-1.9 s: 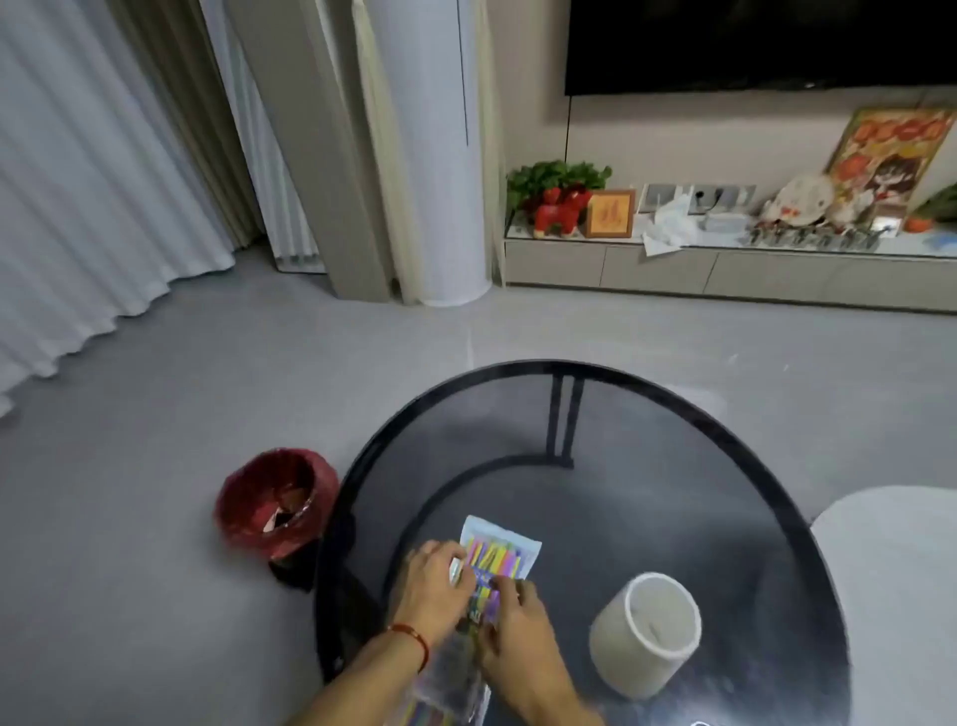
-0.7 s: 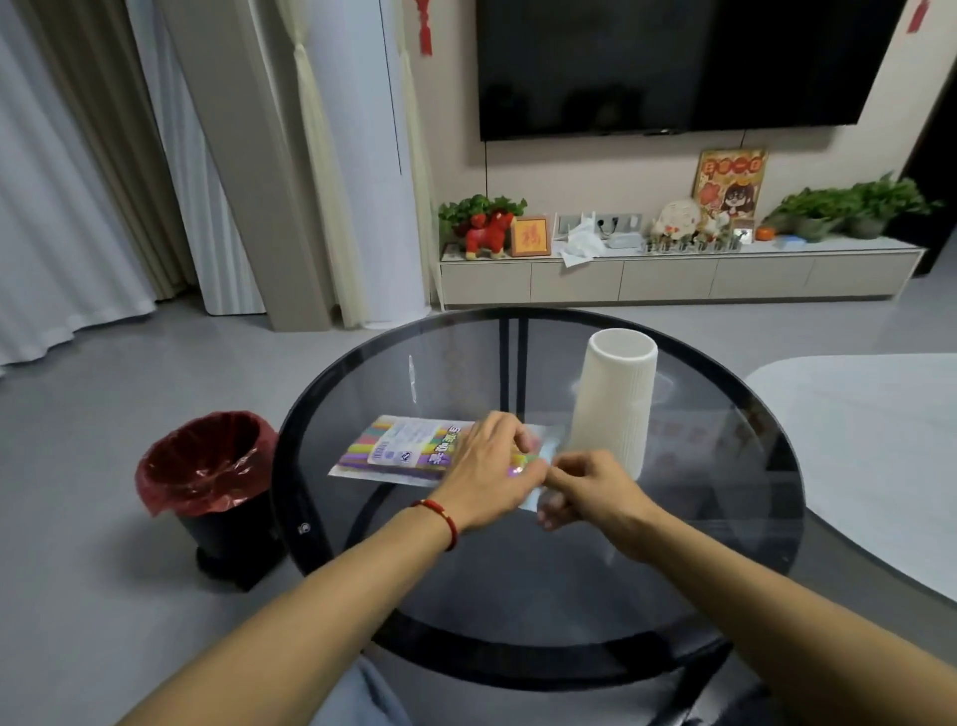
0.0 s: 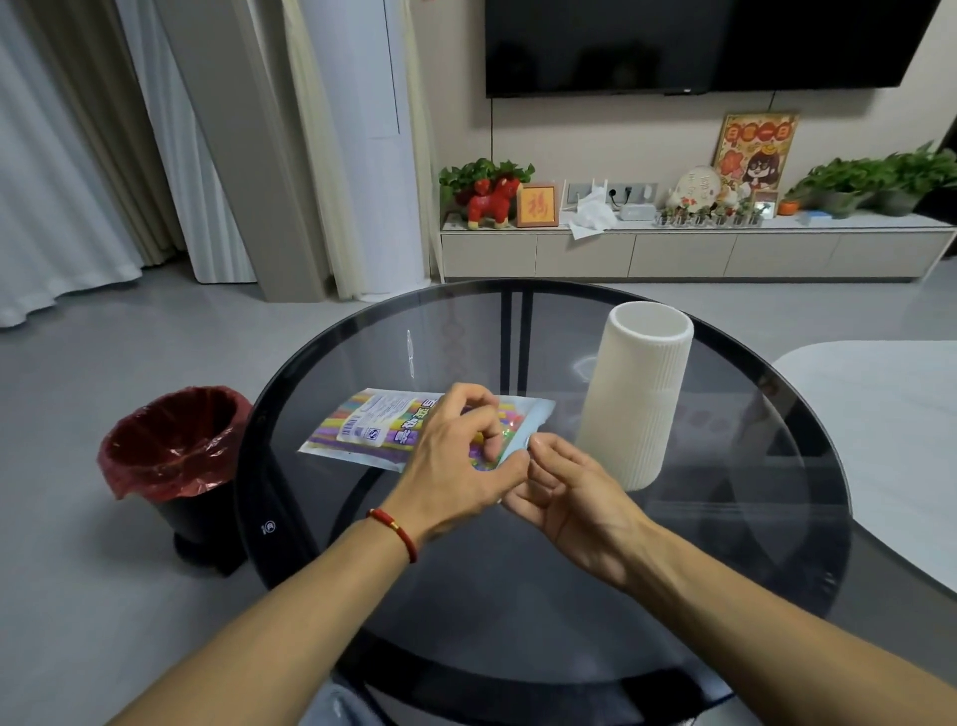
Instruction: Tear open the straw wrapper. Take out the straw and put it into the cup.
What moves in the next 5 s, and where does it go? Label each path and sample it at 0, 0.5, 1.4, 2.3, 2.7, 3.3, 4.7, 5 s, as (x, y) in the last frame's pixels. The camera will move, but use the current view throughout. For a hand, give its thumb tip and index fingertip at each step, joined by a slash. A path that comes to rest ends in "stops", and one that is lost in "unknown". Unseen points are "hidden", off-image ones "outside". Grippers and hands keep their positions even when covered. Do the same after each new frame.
clear plastic straw packet: (423, 430) (417, 450) (408, 473) (397, 482) (389, 482) (359, 501) stops
bunch of straws, green, yellow, orange and purple: hidden hidden hidden hidden (555, 472) (641, 481) (860, 218) (770, 255)
left hand: (524, 454)/(489, 458) (532, 461)/(510, 483) (497, 521)/(511, 432) (501, 522)/(509, 437) (495, 515)/(508, 429) (543, 523)/(537, 463) (534, 458)/(548, 423) (517, 509)/(505, 435)
right hand: (524, 437)/(510, 444) (526, 458)/(521, 487) (539, 479)/(553, 487) (521, 509)/(515, 476) (581, 464)/(576, 456) (700, 455)/(677, 447) (711, 250)/(692, 288) (649, 272)/(646, 281)

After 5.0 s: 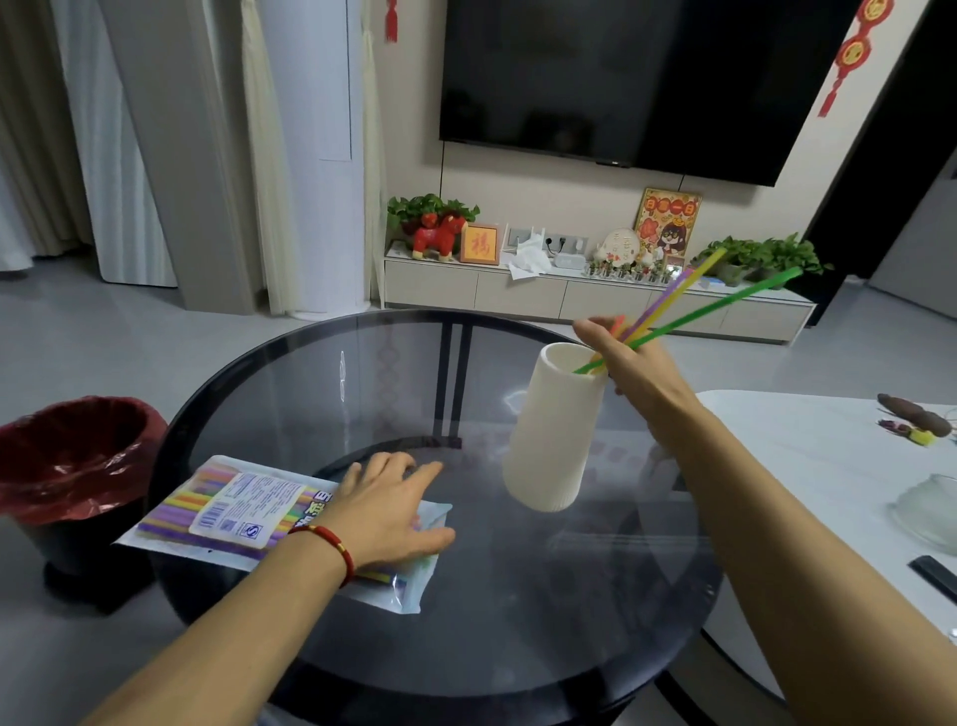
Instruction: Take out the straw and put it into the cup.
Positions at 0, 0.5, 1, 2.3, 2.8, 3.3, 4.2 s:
clear plastic straw packet: (287, 522) (291, 520) (315, 476) (311, 527) (309, 534) (310, 523) (308, 520)
bunch of straws, green, yellow, orange and purple: (665, 317) (598, 367) stops
bunch of straws, yellow, teal and purple: hidden hidden hidden (492, 492) (564, 475) (580, 483) (670, 429)
left hand: (449, 529)/(442, 458) (391, 600)/(422, 491) (405, 555)/(478, 463) (407, 559)/(461, 457) (472, 531)/(471, 513) (483, 543)/(471, 545) (493, 502)/(495, 466)
right hand: (576, 320)/(573, 327) (653, 408)/(639, 412) (476, 535)/(446, 559) (534, 485)/(538, 481) (637, 439)/(642, 445) (517, 481)/(523, 503) (607, 437)/(602, 469)

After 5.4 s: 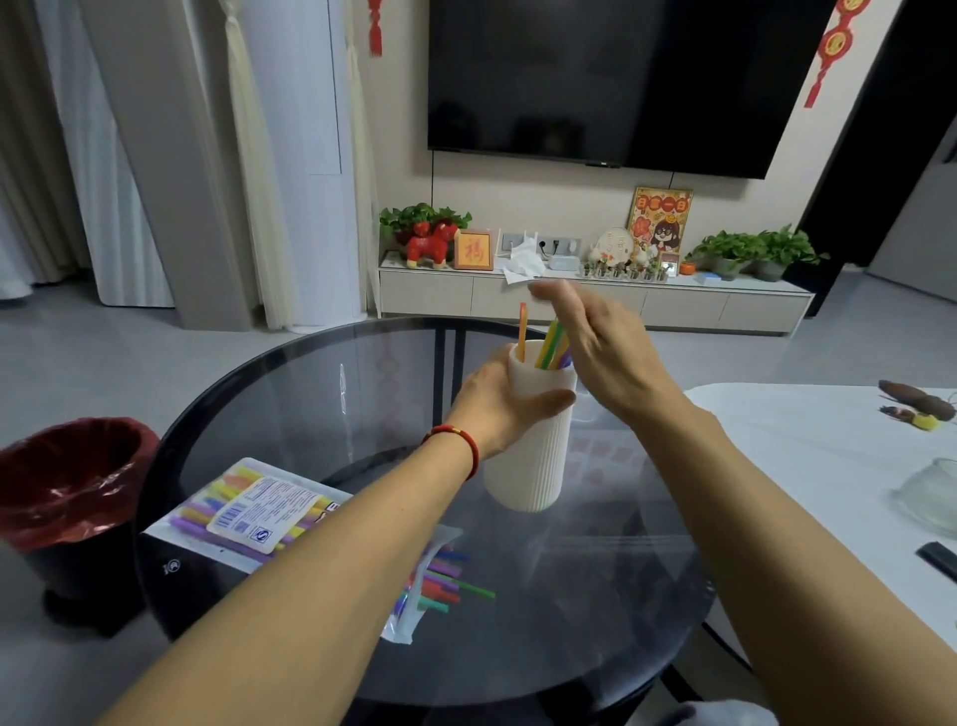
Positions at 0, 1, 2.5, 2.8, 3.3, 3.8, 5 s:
bunch of straws, blue, purple, red and green: hidden hidden (530, 492) (576, 463) (591, 446) (577, 450) (769, 307)
left hand: (576, 386)/(540, 360) (366, 631)/(432, 502) (474, 556)/(454, 477) (484, 517)/(477, 525) (453, 525)/(478, 476) (504, 515)/(513, 472) (585, 365)/(539, 339)
right hand: (556, 290)/(536, 292) (533, 473)/(535, 533) (596, 456)/(594, 457) (625, 429)/(583, 427) (554, 464)/(559, 478) (543, 471)/(546, 482) (692, 288)/(678, 305)

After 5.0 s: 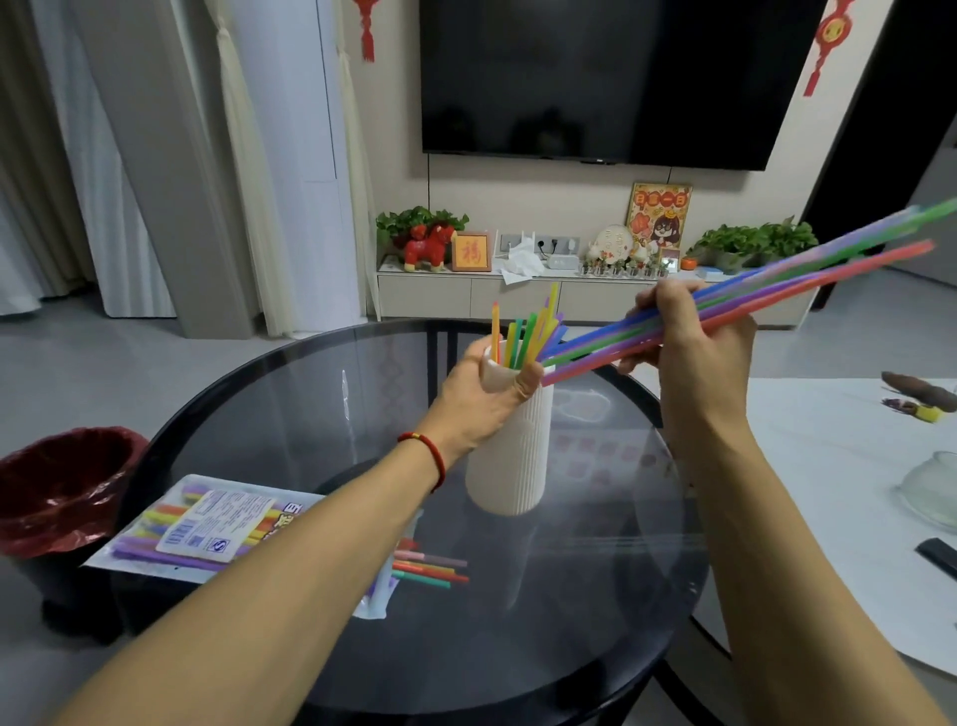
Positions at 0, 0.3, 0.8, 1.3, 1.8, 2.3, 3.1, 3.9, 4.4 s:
clear plastic straw packet: (251, 536) (251, 536) (251, 536) (251, 536) (255, 551) (239, 558) stops
bunch of straws, blue, purple, red and green: (733, 299) (680, 252) (535, 343) hidden hidden hidden hidden hidden hidden
bunch of straws, red, orange and teal: hidden hidden hidden hidden (422, 549) (441, 520) (572, 485) (566, 468) (575, 473)
left hand: (550, 364)/(515, 340) (540, 381)/(517, 349) (546, 377)/(518, 349) (403, 550)/(419, 448) (378, 617)/(421, 488) (371, 593)/(404, 468) (479, 526)/(467, 526) (459, 542)/(477, 482) (467, 523)/(484, 475)
right hand: (657, 283)/(641, 300) (613, 260)/(598, 289) (522, 286)/(553, 246) (553, 369)/(538, 373) (436, 520)/(443, 553) (479, 502)/(474, 508) (621, 451)/(614, 453) (532, 446)/(536, 470) (536, 469)/(539, 494)

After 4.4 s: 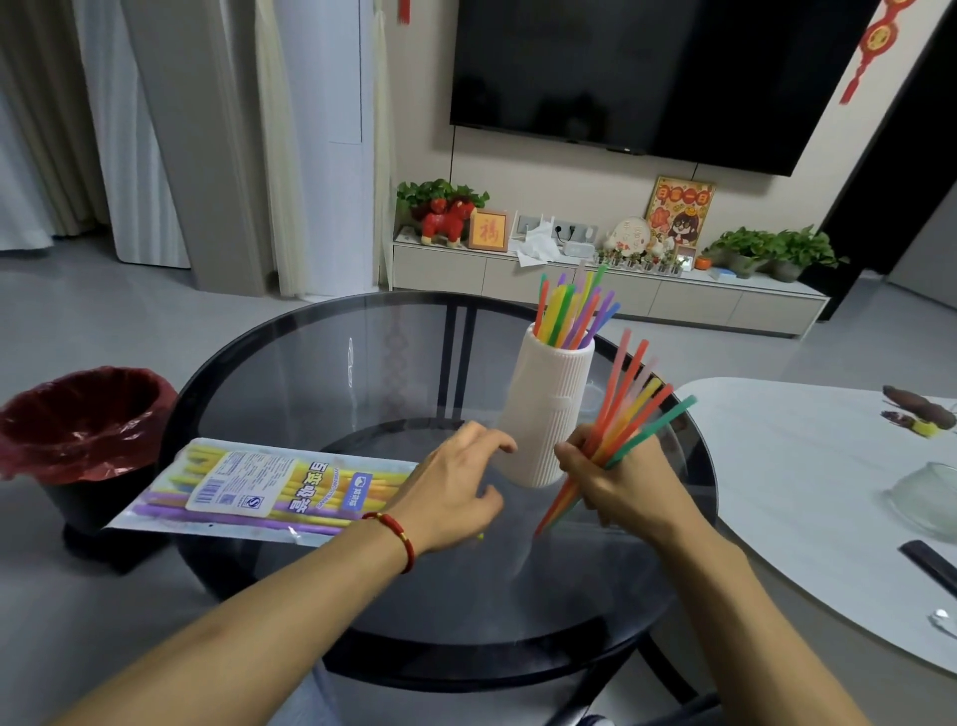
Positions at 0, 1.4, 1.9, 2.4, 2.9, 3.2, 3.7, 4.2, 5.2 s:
clear plastic straw packet: (281, 495) (281, 495) (281, 495) (281, 495) (306, 440) (294, 454) (305, 473) (288, 476) (292, 471)
bunch of straws, red, orange and teal: (603, 445) (576, 325) hidden hidden hidden hidden hidden hidden hidden
bunch of straws, yellow and red: hidden hidden hidden hidden hidden (460, 501) (482, 464) (571, 458) (617, 424)
left hand: (495, 483)/(514, 440) (597, 365)/(558, 323) (598, 367)/(545, 322) (404, 571)/(427, 446) (405, 507)/(459, 416) (391, 515)/(448, 412) (389, 508)/(450, 406) (499, 501)/(490, 459) (535, 501)/(552, 453)
right hand: (565, 438)/(566, 461) (587, 259)/(571, 257) (598, 266)/(580, 256) (489, 485)/(482, 485) (453, 491)/(446, 511) (469, 495)/(466, 500) (523, 455)/(522, 456) (625, 435)/(620, 421) (565, 412)/(559, 445)

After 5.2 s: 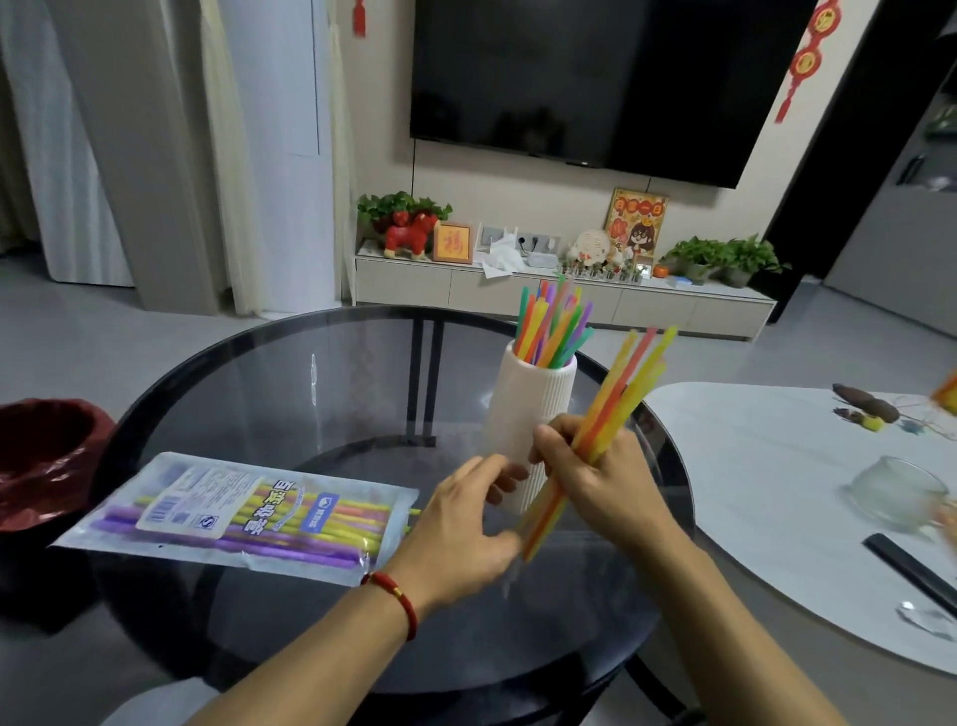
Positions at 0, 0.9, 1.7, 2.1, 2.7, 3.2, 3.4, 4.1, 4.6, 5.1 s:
clear plastic straw packet: (244, 516) (244, 516) (244, 516) (244, 516) (247, 513) (276, 479) (262, 466) (262, 526) (244, 527) (220, 532)
bunch of straws, yellow and red: (595, 440) (732, 311) (550, 339) hidden hidden hidden hidden hidden hidden hidden
bunch of straws, yellow and purple: hidden hidden hidden hidden (416, 547) (443, 531) (411, 543) (454, 513) (524, 486) (628, 432)
left hand: (515, 526)/(530, 473) (582, 400)/(538, 328) (585, 398)/(546, 357) (580, 402)/(533, 348) (346, 600)/(401, 478) (368, 536)/(428, 456) (364, 537)/(422, 449) (382, 582)/(438, 466) (436, 520)/(434, 493) (491, 533)/(495, 485)
right hand: (541, 430)/(537, 464) (687, 284)/(655, 309) (579, 272)/(554, 259) (603, 299)/(617, 249) (450, 583)/(459, 534) (457, 513)/(439, 509) (424, 523)/(423, 525) (481, 500)/(484, 494) (578, 460)/(572, 465) (555, 416)/(551, 464)

